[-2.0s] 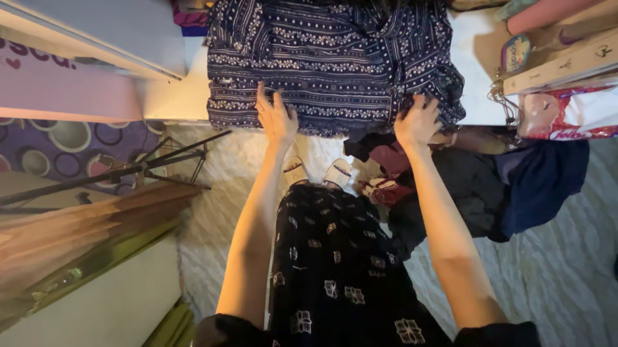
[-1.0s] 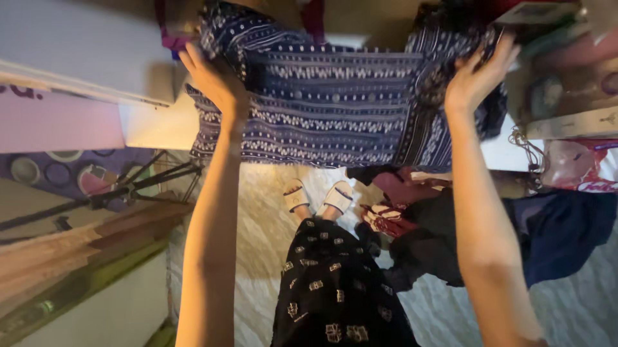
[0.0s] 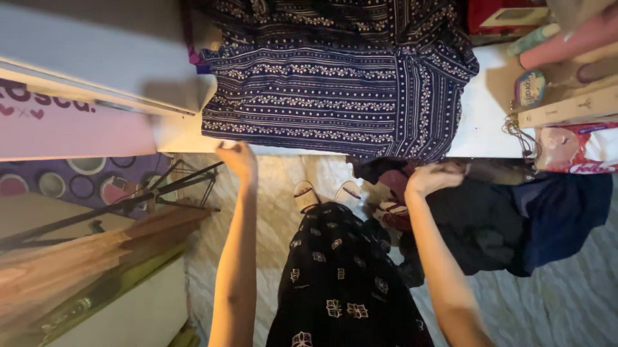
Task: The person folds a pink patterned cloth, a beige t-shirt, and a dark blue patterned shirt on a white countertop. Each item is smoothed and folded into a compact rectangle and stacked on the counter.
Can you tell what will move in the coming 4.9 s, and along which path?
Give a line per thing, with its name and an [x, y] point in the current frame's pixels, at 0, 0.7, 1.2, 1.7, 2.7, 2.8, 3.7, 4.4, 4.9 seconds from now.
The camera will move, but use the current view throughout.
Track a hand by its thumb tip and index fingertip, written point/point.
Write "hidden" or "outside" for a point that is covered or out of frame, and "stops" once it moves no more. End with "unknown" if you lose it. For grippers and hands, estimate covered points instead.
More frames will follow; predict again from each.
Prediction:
dark blue patterned shirt: [333, 82] [328, 85] [337, 73] [337, 82] [336, 77] [335, 75] [354, 91] [359, 86] [355, 92]
left hand: [243, 140]/[223, 139] [364, 180]/[363, 172] [370, 159]/[377, 153] [244, 103]/[249, 97] [270, 114]/[254, 95] [280, 124]/[269, 102] [266, 112]/[255, 75] [232, 82]/[248, 74] [231, 110]/[227, 105]
right hand: [417, 157]/[434, 149] [388, 175]/[386, 171] [396, 210]/[394, 190] [481, 257]/[476, 209] [417, 134]/[451, 129] [409, 147]/[453, 145] [396, 148]/[409, 123] [403, 151]/[411, 124] [405, 149]/[411, 127]

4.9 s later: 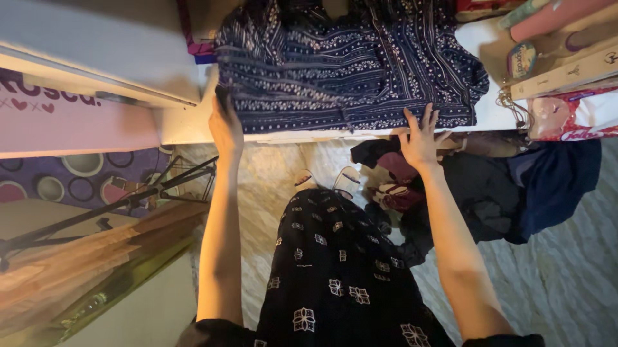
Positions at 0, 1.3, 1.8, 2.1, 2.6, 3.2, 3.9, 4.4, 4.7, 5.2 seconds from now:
dark blue patterned shirt: [350, 77] [351, 80] [352, 90] [357, 89] [337, 91] [332, 88] [347, 88] [351, 89] stops
left hand: [228, 99]/[224, 95] [239, 110]/[244, 74] [284, 132]/[316, 110] [305, 143]/[318, 119] [439, 91]/[460, 70] [366, 76]/[357, 56] [320, 59]/[267, 66] [261, 101]/[257, 101] [254, 108]/[246, 103] [333, 129]/[322, 102]
right hand: [402, 132]/[407, 110] [463, 92]/[482, 68] [472, 122]/[486, 120] [455, 135]/[480, 121] [433, 122]/[431, 114] [428, 128]/[427, 120] [430, 123]/[445, 119] [434, 124]/[451, 116] [443, 126]/[464, 115] [376, 131]/[385, 106]

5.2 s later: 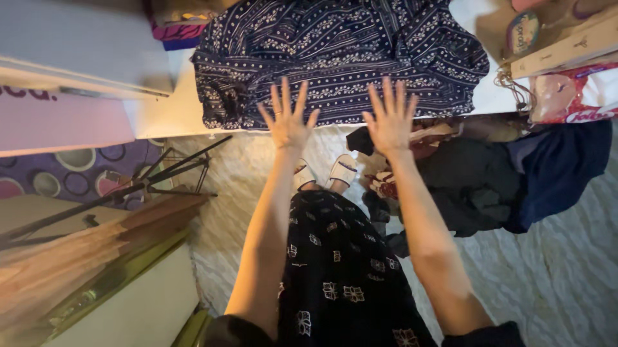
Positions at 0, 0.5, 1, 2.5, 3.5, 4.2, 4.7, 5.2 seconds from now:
dark blue patterned shirt: [340, 66] [334, 71] [330, 62] [326, 34] [318, 39] [323, 47] [327, 57] [331, 68]
left hand: [318, 112]/[304, 82] [342, 108]/[342, 86] [256, 102]/[242, 81] outside [297, 21]/outside [342, 85]/[352, 96] [266, 64]/[263, 56] [252, 23]/[235, 2]
right hand: [364, 112]/[372, 84] [350, 114]/[344, 84] [341, 99]/[341, 71] [375, 41]/[375, 12] [376, 51]/[388, 41] [421, 59]/[390, 67] [390, 137]/[389, 112] [386, 80]/[398, 78]

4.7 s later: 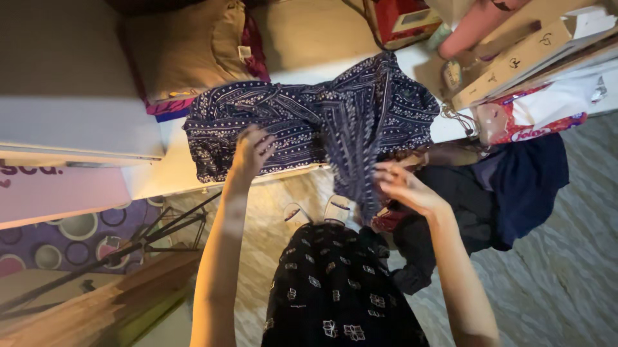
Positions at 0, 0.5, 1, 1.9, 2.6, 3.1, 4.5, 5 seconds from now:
dark blue patterned shirt: [314, 123] [318, 127] [316, 128] [318, 129] [318, 122] [324, 124] [290, 136] [296, 132]
left hand: [258, 133]/[254, 125] [241, 98]/[224, 82] [197, 135]/[203, 140] [212, 123]/[212, 127] [206, 142]/[197, 148] [298, 149]/[284, 142] [316, 153]/[290, 138] [318, 149]/[295, 133]
right hand: [382, 189]/[378, 165] [370, 130]/[380, 127] [382, 137]/[390, 133] [397, 130]/[392, 124] [382, 132]/[384, 126] [383, 138]/[383, 133] [377, 98]/[372, 73] [390, 102]/[405, 86]

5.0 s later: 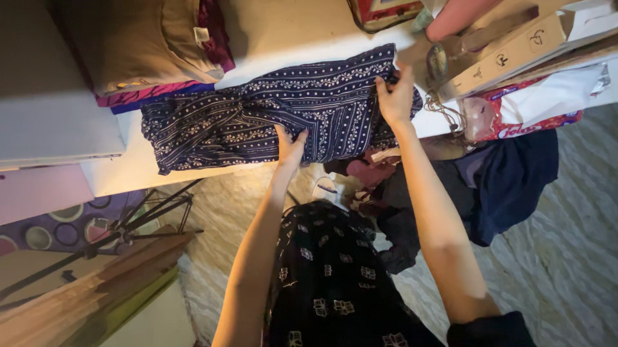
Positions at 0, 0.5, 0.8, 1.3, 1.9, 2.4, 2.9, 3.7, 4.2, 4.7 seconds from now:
dark blue patterned shirt: [280, 114] [289, 117] [291, 110] [293, 112] [290, 108] [287, 112] [289, 112] [292, 117] [293, 112] [301, 112]
left hand: [304, 132]/[280, 115] [311, 139]/[293, 128] [334, 167]/[330, 163] [252, 154]/[259, 145] [231, 109]/[218, 118] [190, 119]/[197, 108] [189, 136]/[187, 128] [273, 134]/[265, 108] [322, 109]/[316, 84] [367, 115]/[375, 94]
right hand: [381, 81]/[397, 62] [364, 113]/[352, 101] [351, 121]/[337, 106] [345, 101]/[356, 97] [362, 106]/[355, 95] [363, 88]/[366, 84] [332, 96]/[351, 85] [289, 130]/[278, 104] [421, 95]/[426, 79] [419, 75]/[424, 67]

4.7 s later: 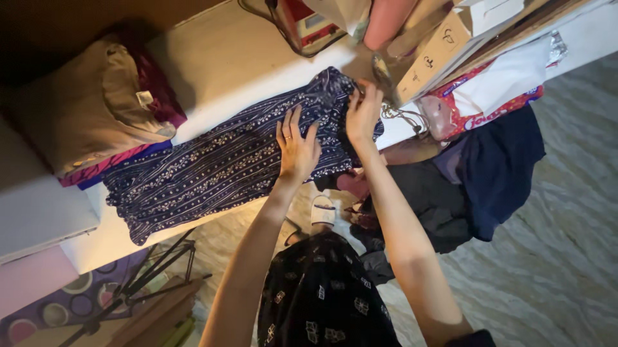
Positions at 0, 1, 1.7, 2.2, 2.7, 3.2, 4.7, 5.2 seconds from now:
dark blue patterned shirt: [246, 156] [249, 148] [270, 149] [269, 149] [269, 155] [278, 143] [244, 162] [252, 155]
left hand: [317, 141]/[317, 120] [233, 167]/[219, 147] [183, 186]/[159, 198] [174, 192]/[169, 180] [245, 203]/[234, 169] [236, 186]/[232, 177] [181, 193]/[173, 179] [192, 192]/[190, 185]
right hand: [359, 90]/[362, 81] [276, 152]/[274, 126] [208, 209]/[201, 182] [209, 195]/[207, 178] [296, 153]/[291, 135] [336, 130]/[322, 127] [239, 170]/[225, 171] [236, 178]/[240, 158]

